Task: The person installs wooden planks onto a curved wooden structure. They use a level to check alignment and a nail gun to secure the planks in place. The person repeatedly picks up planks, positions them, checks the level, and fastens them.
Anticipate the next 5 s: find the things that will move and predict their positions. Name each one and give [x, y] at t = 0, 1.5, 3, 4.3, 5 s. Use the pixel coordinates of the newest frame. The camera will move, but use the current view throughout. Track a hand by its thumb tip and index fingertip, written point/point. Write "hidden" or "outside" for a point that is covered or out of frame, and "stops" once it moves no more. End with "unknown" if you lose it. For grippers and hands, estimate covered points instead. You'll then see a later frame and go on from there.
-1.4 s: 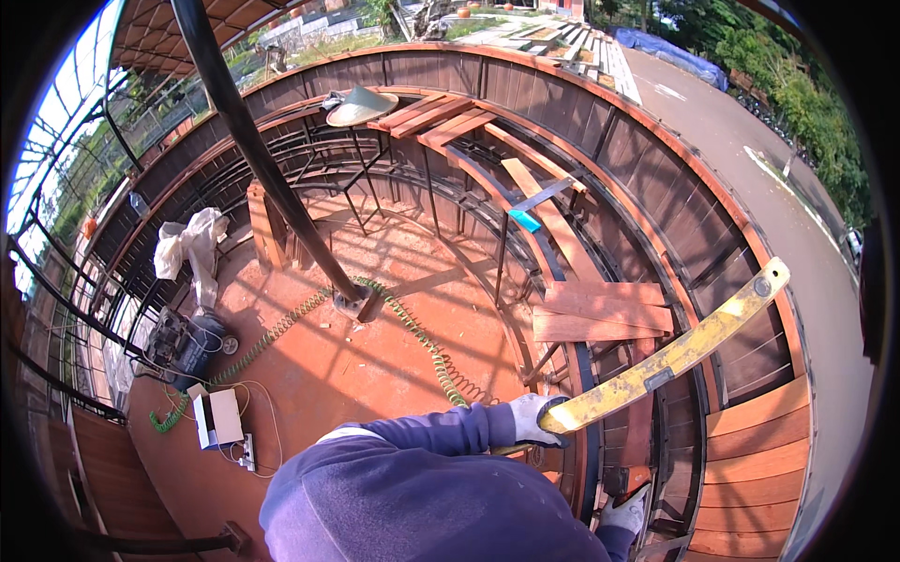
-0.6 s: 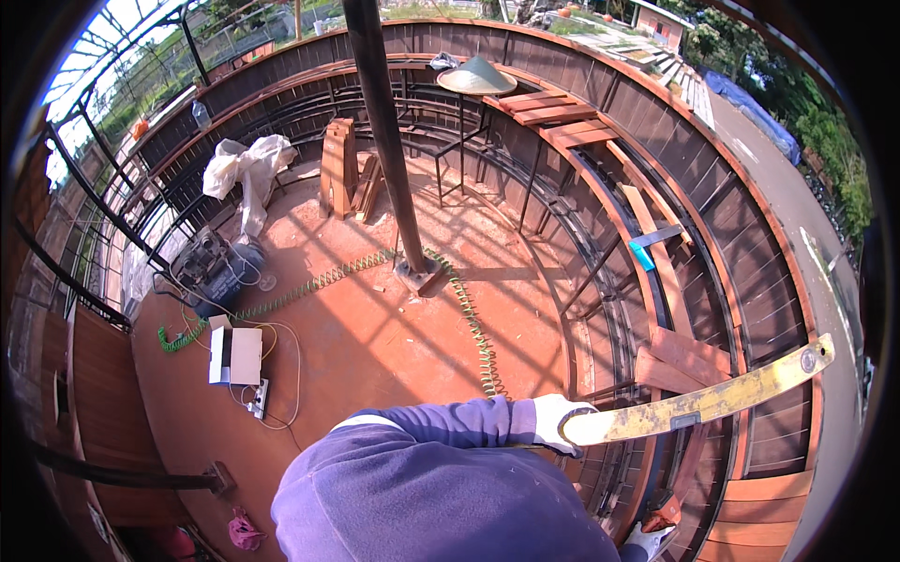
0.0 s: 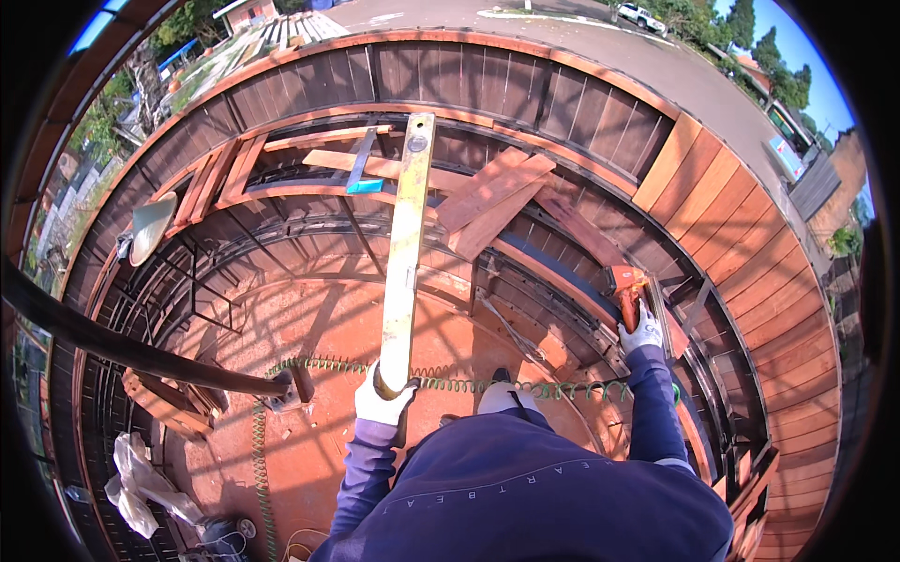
yellow spirit level: [405, 253] [369, 165] [316, 158] stops
orange nail gun: [629, 292] [631, 308] [641, 309] [628, 300] [627, 296]
left hand: [416, 384]/[393, 360] [378, 232]/[355, 219] [367, 182]/[356, 161] [417, 225]/[402, 199] [444, 209]/[434, 189]
right hand: [620, 327]/[642, 302] [619, 340]/[641, 324] [626, 332]/[648, 327] [615, 328]/[639, 320] [614, 326]/[636, 318]

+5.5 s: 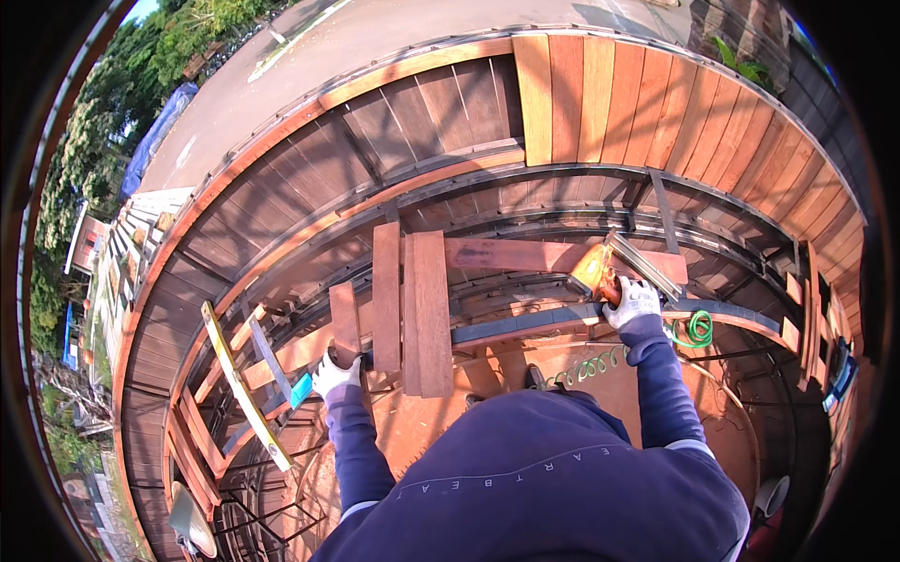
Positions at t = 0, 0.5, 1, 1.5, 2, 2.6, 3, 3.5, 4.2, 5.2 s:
orange nail gun: [600, 271] [608, 270] [617, 272] [604, 283] [604, 283] [604, 283] [604, 283] [604, 283] [604, 283] [642, 251]
short reddish wooden plank: [346, 330] [351, 327] [323, 351] [381, 334] [407, 387] [348, 389] [315, 387] [342, 302] [348, 300] [486, 113]
stack of short wooden planks: [415, 309] [415, 309] [415, 309] [415, 309] [414, 311] [351, 338] [335, 327] stops
left hand: [361, 359]/[327, 348] [369, 353]/[333, 340] [322, 356]/[318, 338] [376, 323]/[370, 321] [395, 325]/[386, 324] [342, 380]/[340, 376] [321, 401]/[315, 392] [360, 334]/[349, 308] [365, 340]/[361, 315] [483, 131]/[481, 124]
right hand: [608, 306]/[621, 281] [615, 304]/[628, 277] [629, 301]/[637, 265] [480, 311]/[481, 287] [426, 314]/[435, 296] [358, 338]/[373, 302] [392, 346]/[387, 319] [422, 363]/[394, 310] [416, 341]/[396, 316] [647, 287]/[652, 252]

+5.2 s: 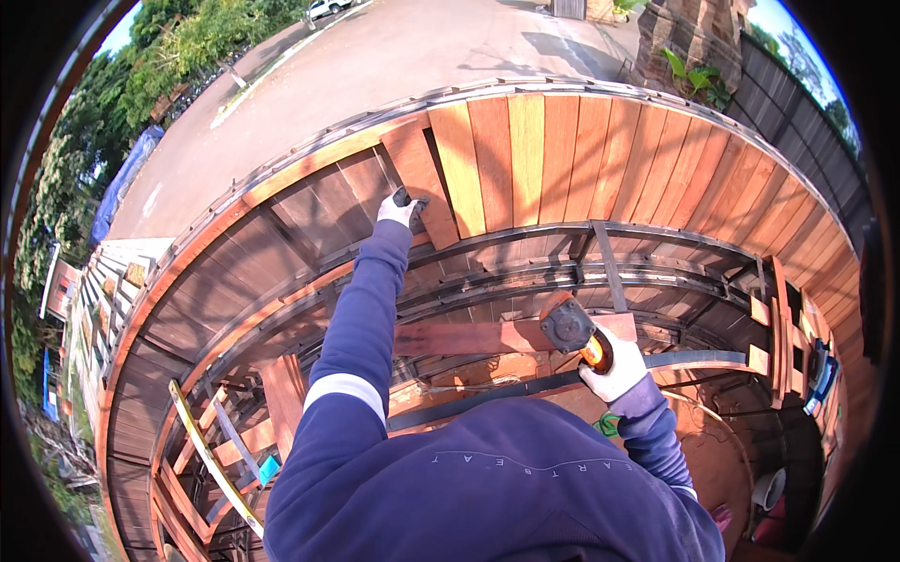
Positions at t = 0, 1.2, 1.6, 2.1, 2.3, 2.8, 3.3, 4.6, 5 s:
orange nail gun: [577, 334] [648, 226] [654, 209] [757, 144] [710, 139] [473, 185] [435, 177] [437, 172] [451, 169]
short reddish wooden plank: [420, 183] [430, 181] [437, 181] [437, 180] [434, 181] [442, 174] [422, 153] [419, 151] [429, 152]
left hand: [418, 202]/[416, 195] [439, 225]/[432, 216] [442, 225]/[434, 217] [443, 224]/[438, 214] [439, 225]/[435, 217] [445, 223]/[441, 213] [439, 223]/[433, 217] stops
right hand: [585, 367]/[590, 329] [623, 277]/[626, 265] [628, 273]/[635, 252] [754, 199]/[742, 201] [671, 198]/[671, 179] [502, 213]/[495, 162] [466, 205]/[463, 157] stops

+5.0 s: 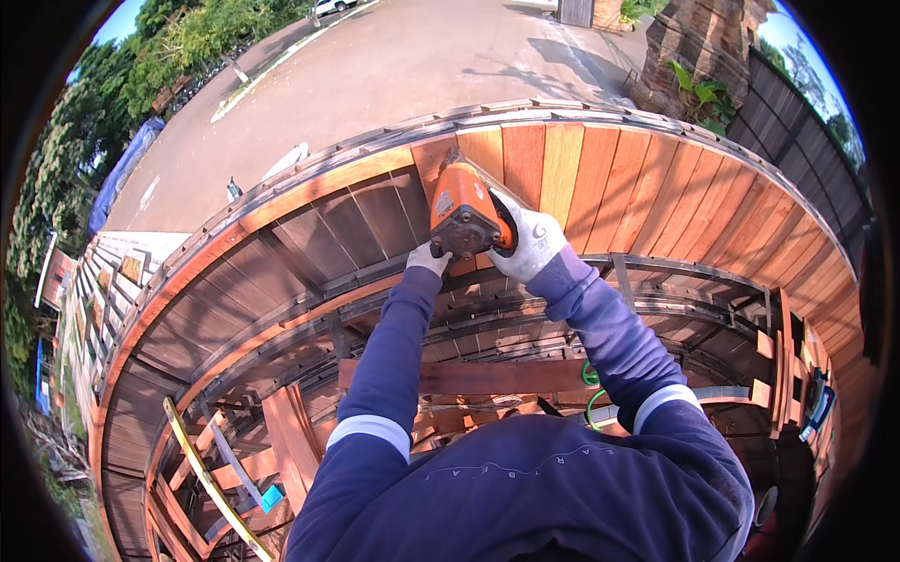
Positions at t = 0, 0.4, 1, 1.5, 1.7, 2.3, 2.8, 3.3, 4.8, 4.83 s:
yellow spirit level: [207, 482] [207, 482] [207, 482] [207, 482] [207, 482] [207, 482] [207, 482] [207, 482] [191, 472] [187, 469]
orange nail gun: [467, 211] [456, 216] [454, 216] [447, 216] [457, 214] [454, 216] [436, 217] [561, 249] [457, 430] [465, 432]
short reddish wooden plank: [427, 171] [418, 171] [416, 171] [410, 171] [420, 168] [417, 169] [424, 160] [437, 205] stops
left hand: [443, 254]/[435, 243] [437, 254]/[432, 248] [441, 253]/[435, 246] [437, 253]/[431, 247] [442, 253]/[435, 245] [440, 255]/[433, 247] [446, 242]/[442, 231] [439, 256]/[433, 245] [229, 500]/[217, 503] [226, 500]/[214, 504]
right hand: [480, 244]/[481, 199] [477, 247]/[476, 205] [481, 249]/[476, 201] [472, 247]/[471, 203] [477, 246]/[477, 204] [474, 246]/[474, 206] [463, 251]/[456, 203] [558, 312]/[560, 265] [466, 465]/[469, 428] [468, 468]/[474, 429]

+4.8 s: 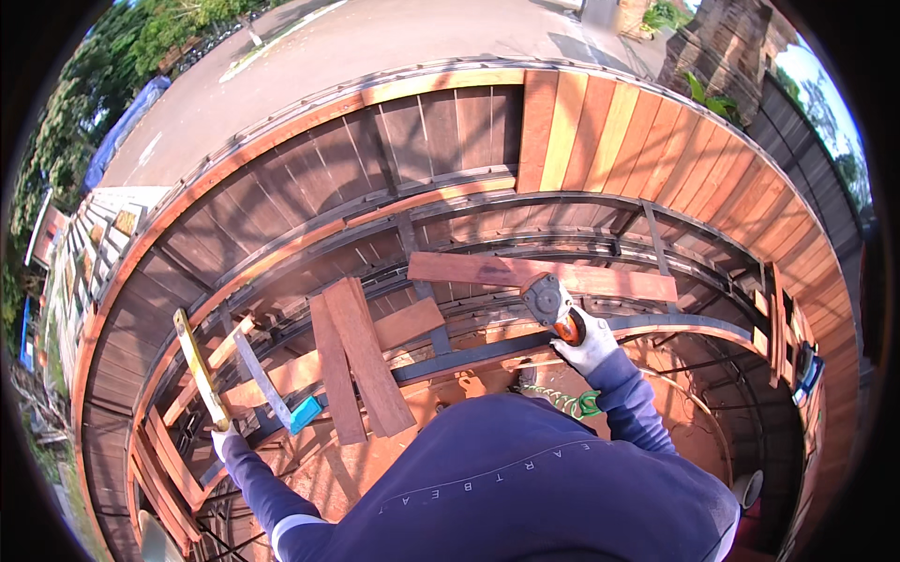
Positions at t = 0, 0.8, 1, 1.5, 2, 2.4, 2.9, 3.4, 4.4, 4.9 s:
yellow spirit level: [200, 371] [368, 90] [512, 54] [525, 53] [516, 59] [512, 57] [513, 59] [510, 61] [520, 54] [507, 60]
orange nail gun: [554, 308] [684, 283] [716, 290] [706, 286] [691, 274] [684, 269] [680, 273] [677, 276] [673, 279] [669, 277]
left hand: [232, 418]/[216, 424] [325, 174]/[311, 144] [471, 125]/[456, 116] [514, 114]/[503, 105] [510, 127]/[506, 122] [515, 131]/[504, 124] [521, 137]/[507, 128] [509, 149]/[503, 141] [516, 125]/[501, 110] [513, 156]/[502, 142]
right hand: [554, 345]/[561, 307] [675, 318]/[678, 302] [702, 319]/[711, 311] [694, 317]/[704, 305] [684, 303]/[686, 290] [678, 296]/[682, 283] [674, 299]/[678, 287] [671, 302]/[675, 289] [667, 303]/[670, 295] [663, 298]/[668, 290]

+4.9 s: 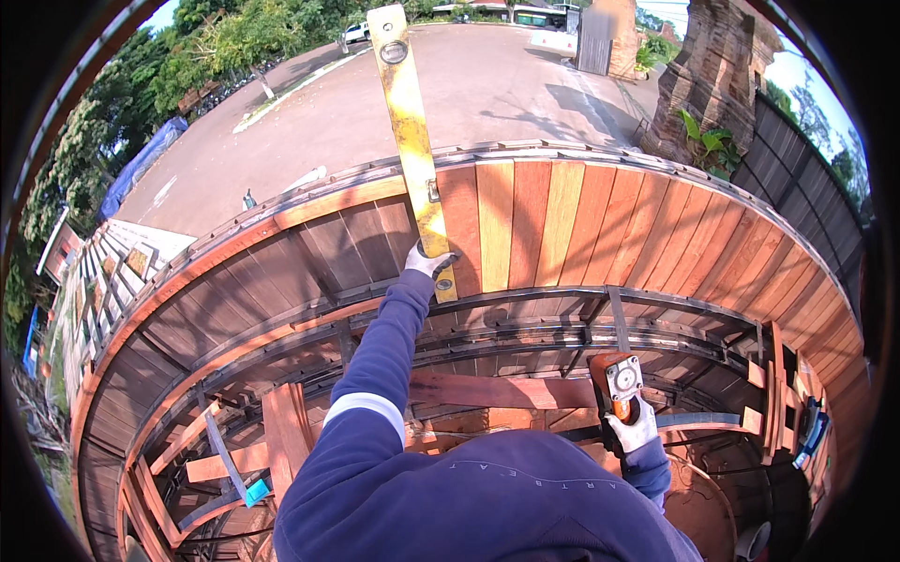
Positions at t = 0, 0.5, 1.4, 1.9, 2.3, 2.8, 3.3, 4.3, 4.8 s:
left hand: [451, 253]/[441, 237] [453, 273]/[443, 258] [450, 273]/[442, 263] [451, 272]/[442, 264] [447, 274]/[439, 265] [447, 274]/[441, 265] [449, 275]/[442, 265] [450, 272]/[441, 258] [447, 262]/[440, 253]
right hand: [606, 410]/[615, 398] [608, 428]/[616, 407] [605, 433]/[617, 412] [605, 430]/[617, 408] [603, 434]/[616, 410] [608, 431]/[619, 410] [610, 423]/[621, 404] stops

